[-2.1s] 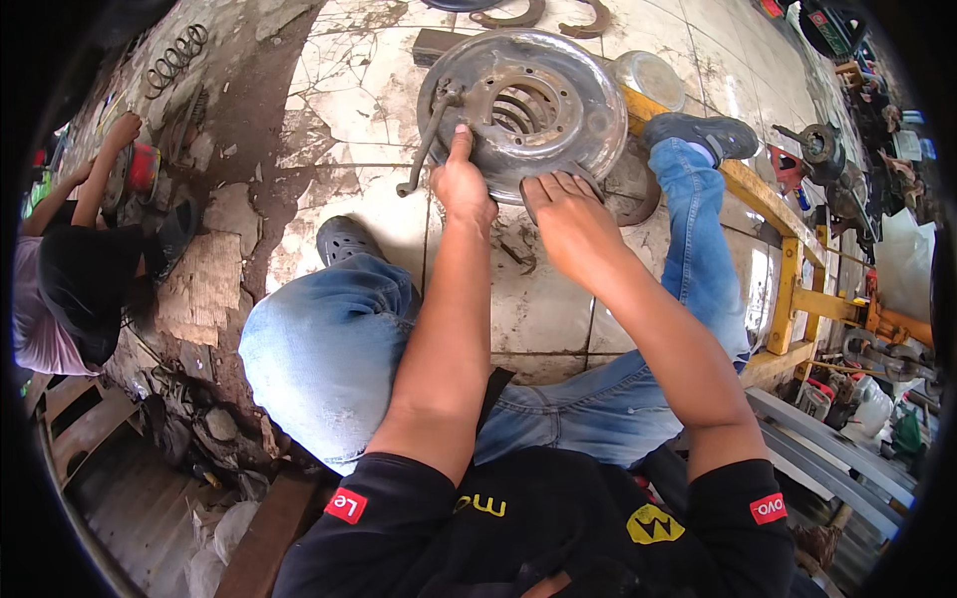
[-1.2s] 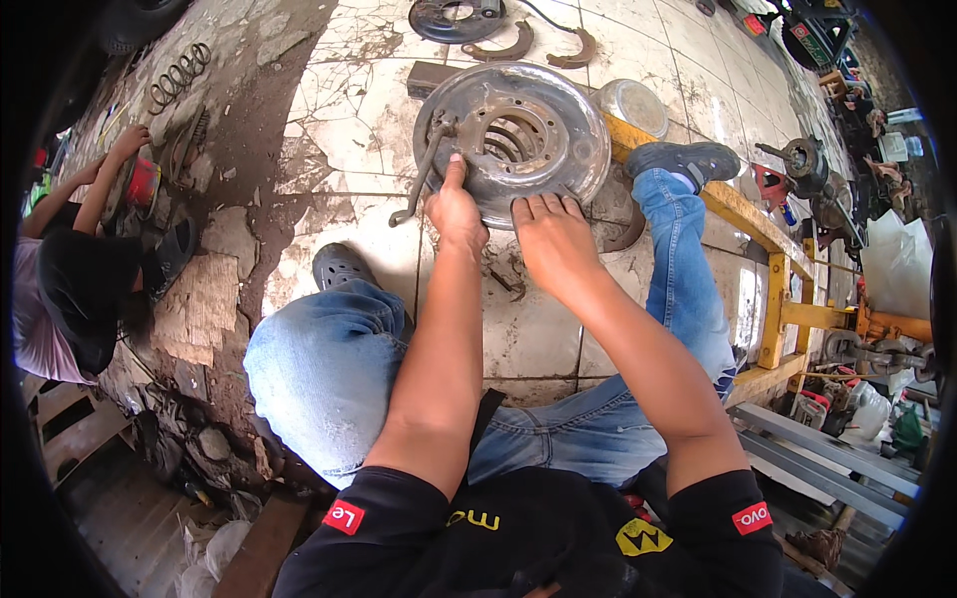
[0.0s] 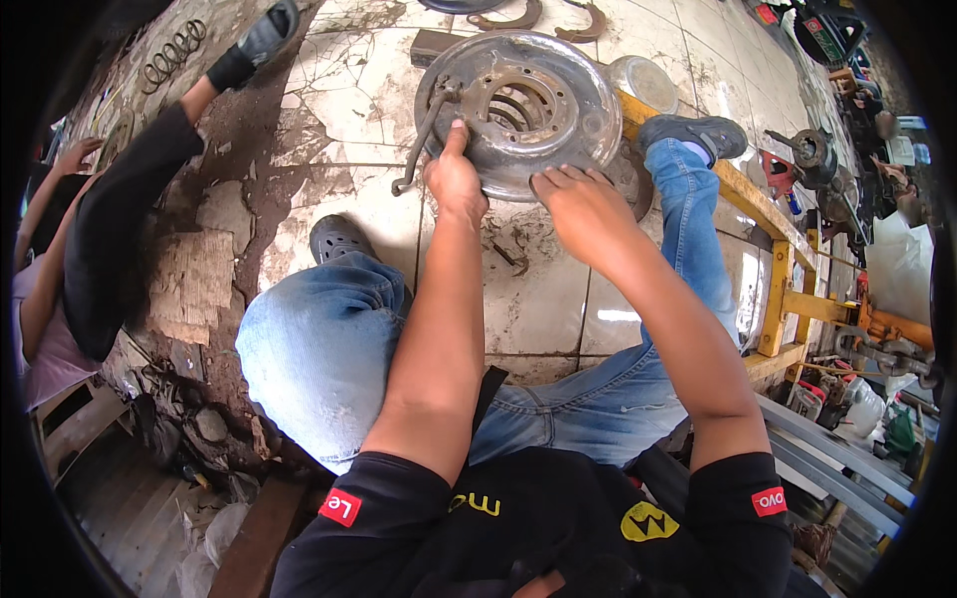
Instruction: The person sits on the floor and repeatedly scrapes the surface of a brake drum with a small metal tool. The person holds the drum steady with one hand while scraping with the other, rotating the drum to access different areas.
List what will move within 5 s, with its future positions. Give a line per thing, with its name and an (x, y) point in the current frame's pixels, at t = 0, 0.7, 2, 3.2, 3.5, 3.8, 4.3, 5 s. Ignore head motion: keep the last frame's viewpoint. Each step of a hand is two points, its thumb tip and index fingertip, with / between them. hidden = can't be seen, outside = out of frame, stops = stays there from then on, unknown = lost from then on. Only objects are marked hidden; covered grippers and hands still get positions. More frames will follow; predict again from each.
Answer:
small dark abrasive scraper piece: (568, 181) (567, 176) (551, 185) (541, 194) (540, 198) (545, 191) (547, 186) (556, 186)
right hand: (564, 204)/(544, 180) (576, 200)/(548, 173) (546, 209)/(534, 185) (537, 220)/(522, 182) (537, 214)/(528, 181) (538, 209)/(531, 186) (537, 207)/(530, 186) (544, 210)/(541, 190)

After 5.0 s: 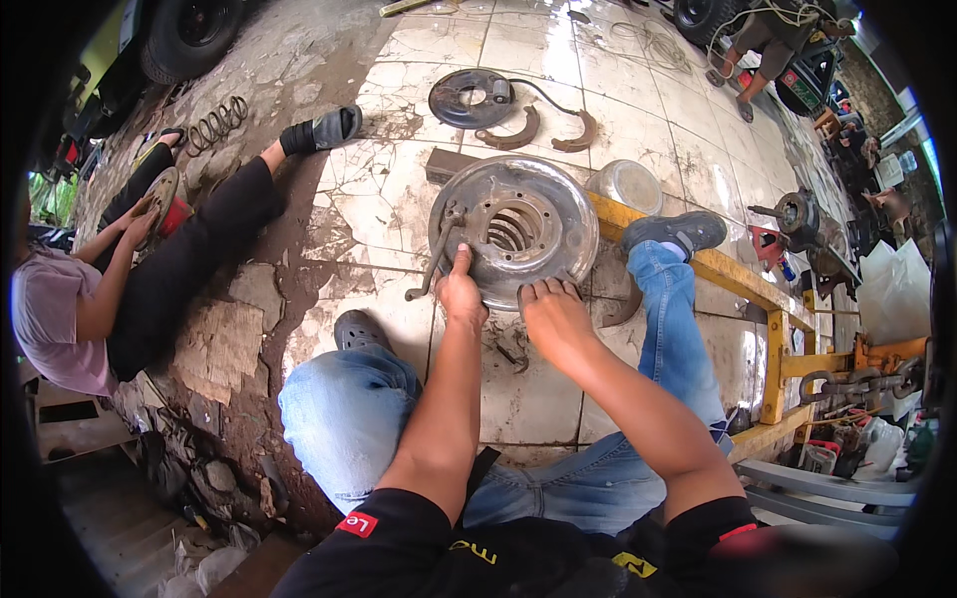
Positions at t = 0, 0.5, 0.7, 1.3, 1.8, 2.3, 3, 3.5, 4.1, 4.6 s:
small dark abrasive scraper piece: (546, 293) (549, 298) (550, 303) (551, 288) (552, 292) (574, 321) (558, 291) stops
right hand: (535, 314)/(533, 297) (537, 313)/(536, 298) (539, 316)/(536, 300) (539, 311)/(535, 292) (540, 313)/(536, 290) (575, 302)/(557, 282) (555, 311)/(535, 291) (551, 310)/(535, 293) (550, 311)/(535, 294) (537, 313)/(529, 301)

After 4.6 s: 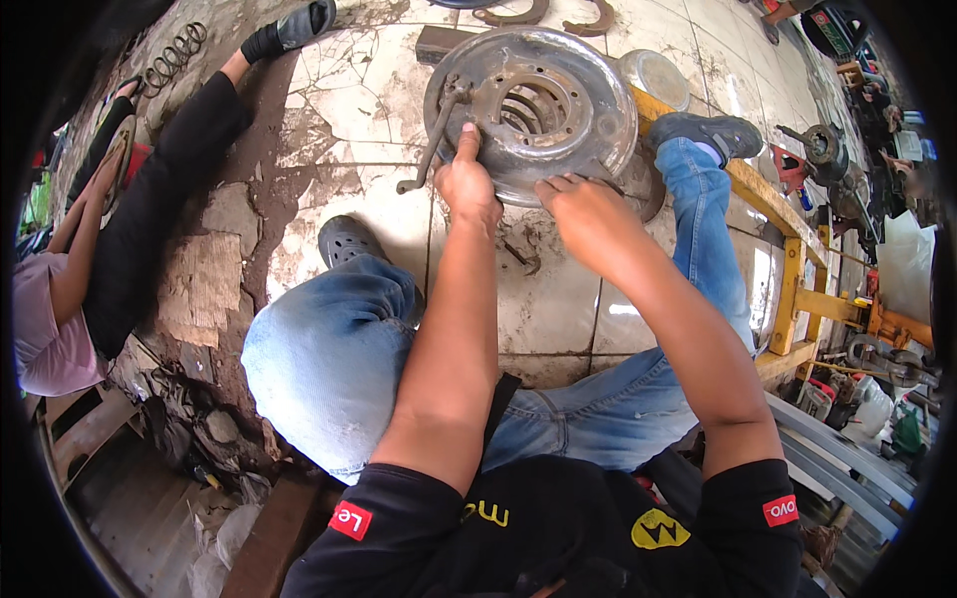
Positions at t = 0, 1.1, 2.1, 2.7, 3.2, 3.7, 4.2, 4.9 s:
right hand: (557, 208)/(547, 192) (558, 215)/(532, 183) (562, 209)/(536, 181) (578, 199)/(556, 172) (564, 201)/(551, 181) (568, 209)/(544, 180) (566, 215)/(540, 186) (569, 203)/(546, 178)

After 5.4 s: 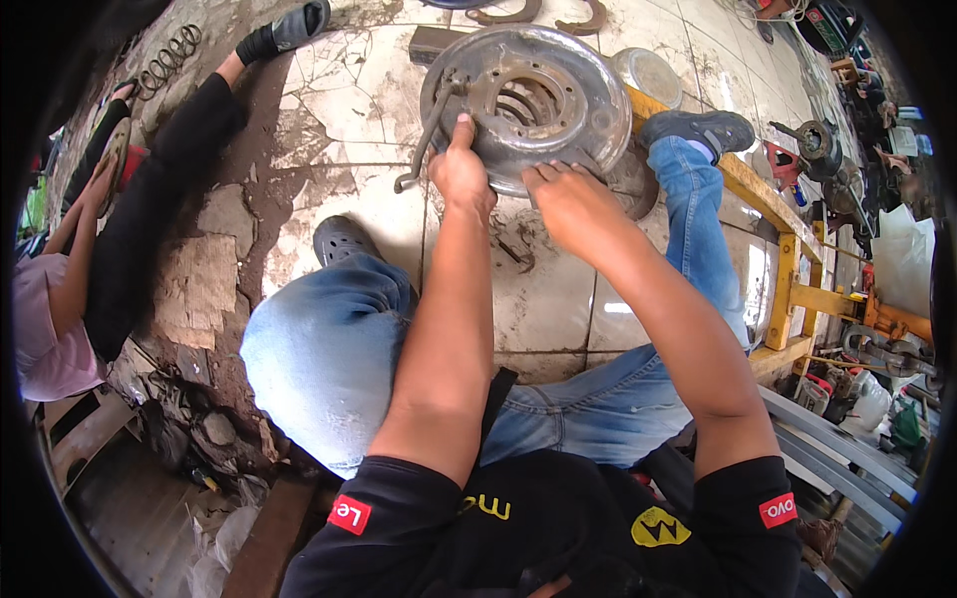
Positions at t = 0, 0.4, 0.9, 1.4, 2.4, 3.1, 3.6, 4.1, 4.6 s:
small dark abrasive scraper piece: (562, 170) (564, 184) (564, 184) (563, 179) (592, 166) (582, 180) (576, 182) (571, 176) (570, 175)
right hand: (556, 201)/(537, 175) (551, 205)/(534, 179) (549, 203)/(534, 176) (544, 202)/(533, 176) (583, 199)/(564, 173) (578, 207)/(555, 177) (564, 205)/(546, 175) (566, 210)/(537, 155) (526, 228)/(525, 155)

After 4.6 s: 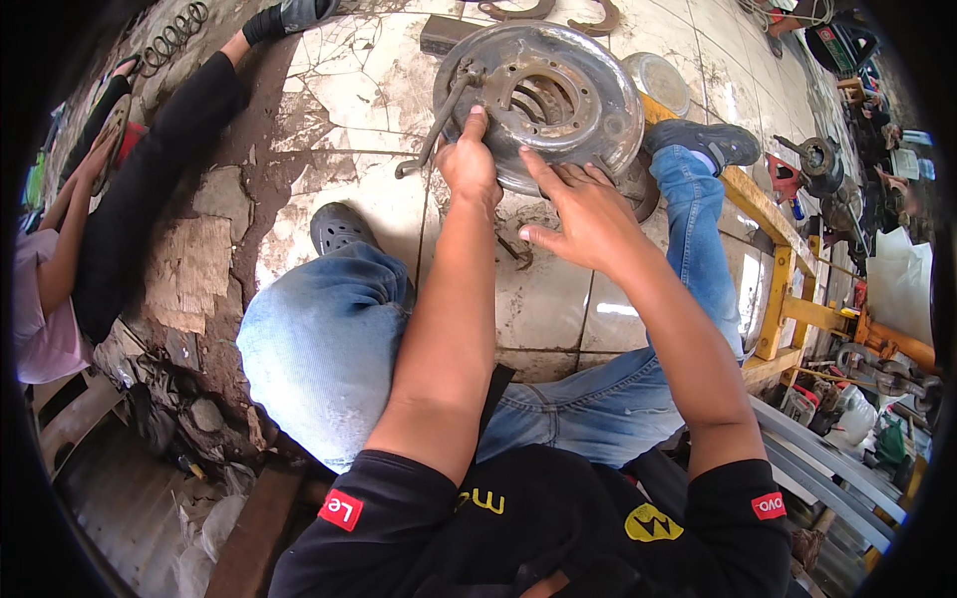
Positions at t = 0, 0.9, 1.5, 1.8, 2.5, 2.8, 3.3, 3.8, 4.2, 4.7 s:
small dark abrasive scraper piece: (579, 175) (557, 174) (559, 177) (561, 179) (553, 181) (553, 173) (555, 190) (545, 197) (551, 189) (549, 198)
right hand: (532, 226)/(535, 152) (542, 168)/(537, 144) (554, 166)/(547, 147) (559, 165)/(556, 147) (545, 174)/(545, 153) (535, 174)/(538, 160) (540, 172)/(541, 151) (535, 177)/(531, 161) (529, 179)/(530, 160) (538, 186)/(537, 163)

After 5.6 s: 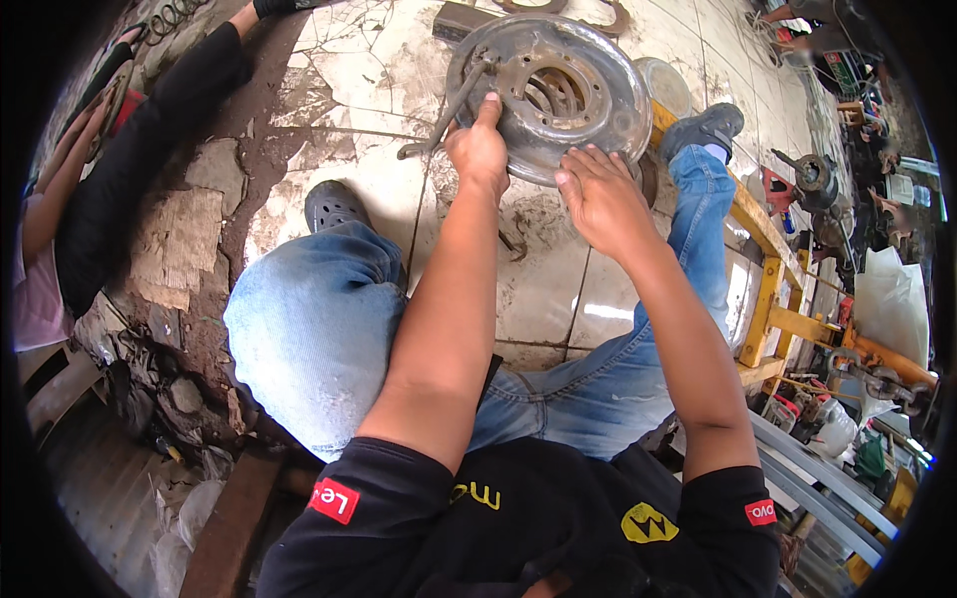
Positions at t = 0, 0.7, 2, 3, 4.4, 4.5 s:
small dark abrasive scraper piece: (592, 167) (573, 182) (583, 185) (586, 174) (600, 169) (600, 168)
left hand: (492, 95)/(475, 102) (491, 93)/(477, 100) (483, 91)/(480, 99) (491, 96)/(494, 98) stops
right hand: (564, 180)/(569, 162) (555, 192)/(563, 166) (576, 217)/(581, 160) (573, 209)/(573, 165) (537, 210)/(578, 161) (533, 205)/(578, 158)

